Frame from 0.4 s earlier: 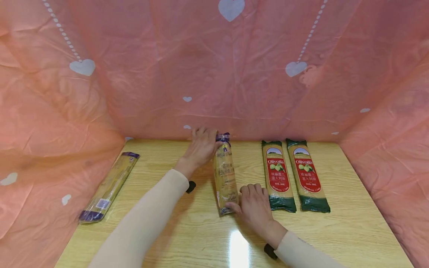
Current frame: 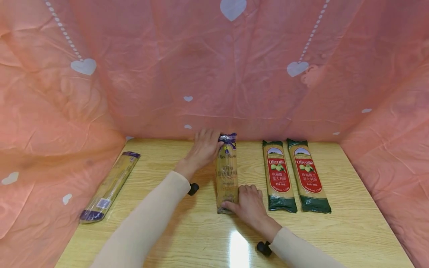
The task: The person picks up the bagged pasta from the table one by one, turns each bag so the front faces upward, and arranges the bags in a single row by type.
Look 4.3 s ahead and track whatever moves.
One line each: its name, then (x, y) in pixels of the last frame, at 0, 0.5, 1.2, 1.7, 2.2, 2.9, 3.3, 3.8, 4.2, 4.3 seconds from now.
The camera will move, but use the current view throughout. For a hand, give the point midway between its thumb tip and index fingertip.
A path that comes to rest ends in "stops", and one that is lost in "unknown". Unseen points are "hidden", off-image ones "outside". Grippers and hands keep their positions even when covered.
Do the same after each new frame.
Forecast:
gold spaghetti bag with purple ends: (227, 173) (236, 178) (245, 172) stops
left hand: (220, 138) (227, 142) (236, 140) (238, 150) (239, 164) (239, 171) (234, 171) (186, 166) (135, 171) (122, 176)
right hand: (227, 201) (236, 204) (246, 195) (245, 195) (248, 193) (242, 188) stops

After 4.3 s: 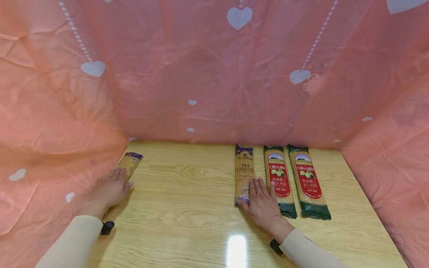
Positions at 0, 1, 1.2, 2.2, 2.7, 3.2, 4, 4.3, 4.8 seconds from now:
La Sicilia spaghetti bag with purple label: (115, 185) (125, 186) (129, 187) (173, 188) (201, 198) (205, 204) (205, 204) (205, 204) (210, 192)
left hand: (126, 175) (132, 188) (138, 188) (182, 189) (210, 202) (203, 197) (201, 168) (202, 165) (211, 153)

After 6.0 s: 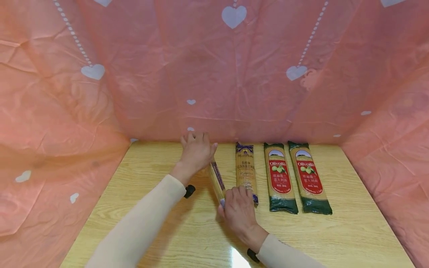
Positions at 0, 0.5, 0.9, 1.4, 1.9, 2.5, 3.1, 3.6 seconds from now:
La Sicilia spaghetti bag with purple label: (217, 181) (219, 180) (216, 180) (215, 181) (213, 183) (215, 166) (216, 173) (218, 173)
left hand: (209, 141) (213, 143) (215, 143) (214, 143) (212, 145) (214, 135) (218, 146) (218, 163)
right hand: (223, 202) (220, 202) (217, 208) (219, 204) (216, 205) (216, 185) (219, 186) (219, 192)

